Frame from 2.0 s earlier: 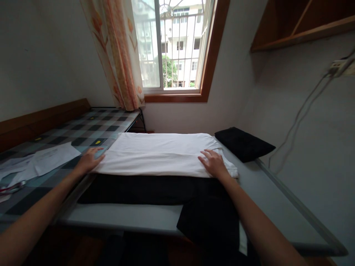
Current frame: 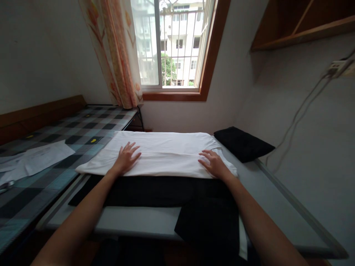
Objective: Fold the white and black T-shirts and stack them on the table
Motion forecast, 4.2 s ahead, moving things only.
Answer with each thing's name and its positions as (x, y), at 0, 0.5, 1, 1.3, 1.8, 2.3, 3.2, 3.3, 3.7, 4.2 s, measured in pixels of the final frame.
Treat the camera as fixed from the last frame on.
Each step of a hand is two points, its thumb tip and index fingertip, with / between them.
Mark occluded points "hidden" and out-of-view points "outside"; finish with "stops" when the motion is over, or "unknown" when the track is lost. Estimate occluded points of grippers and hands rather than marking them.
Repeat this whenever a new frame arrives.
left hand: (139, 154)/(140, 147) (149, 160)/(148, 151) (148, 160)/(148, 151) unknown

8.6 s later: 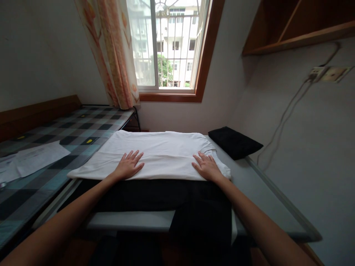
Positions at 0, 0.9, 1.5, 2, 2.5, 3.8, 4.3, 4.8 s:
white T-shirt: (156, 155) (158, 158) (157, 158) (158, 158) (158, 158) (159, 161) stops
left hand: (143, 164)/(142, 154) (156, 151)/(156, 148) stops
right hand: (193, 163)/(194, 156) (193, 164)/(194, 158) (194, 160)/(194, 157) (195, 162)/(194, 158) (195, 162)/(194, 158) (194, 132)/(196, 131) (192, 132)/(192, 132) (193, 130)/(192, 128)

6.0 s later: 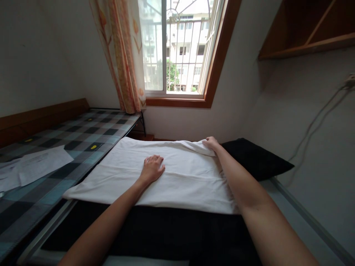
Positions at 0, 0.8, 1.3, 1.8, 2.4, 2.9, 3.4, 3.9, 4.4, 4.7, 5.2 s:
white T-shirt: (165, 175) (162, 175) (161, 175) stops
left hand: (163, 165)/(164, 161) (160, 166)/(164, 160) (160, 158)/(162, 156) (172, 154)/(172, 148) (180, 147)/(179, 148) (175, 146)/(177, 141) (177, 148)/(178, 143) (179, 149)/(180, 144) (183, 149)/(183, 148) (186, 153)/(185, 151) (163, 144)/(167, 136)

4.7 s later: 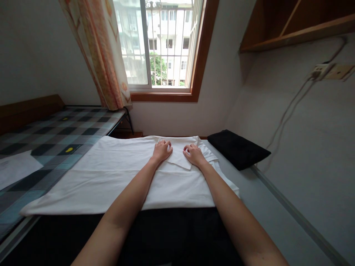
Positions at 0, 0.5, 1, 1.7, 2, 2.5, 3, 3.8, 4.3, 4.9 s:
left hand: (172, 148)/(171, 146) (148, 141)/(152, 133) (146, 140)/(147, 137) (110, 141)/(112, 140) (95, 138)/(96, 139) (85, 144)/(85, 145) unknown
right hand: (184, 152)/(184, 151) (185, 151)/(184, 151) (185, 151)/(184, 151) (186, 151)/(184, 151) (186, 151)/(185, 151) (186, 151)/(185, 151) (186, 151)/(185, 151) (193, 143)/(190, 141) unknown

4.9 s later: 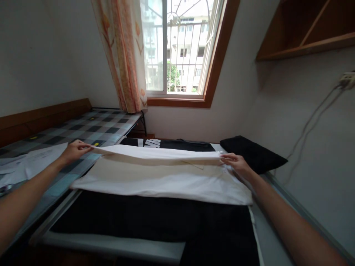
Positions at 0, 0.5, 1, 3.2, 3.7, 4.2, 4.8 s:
left hand: (93, 147)/(93, 147) (91, 153)/(92, 154) (108, 153)/(104, 152) unknown
right hand: (221, 160)/(220, 157) (229, 155)/(228, 154) (224, 168)/(225, 166) (224, 165)/(226, 160) (224, 166)/(226, 161) (223, 164)/(224, 159) (222, 164)/(221, 160)

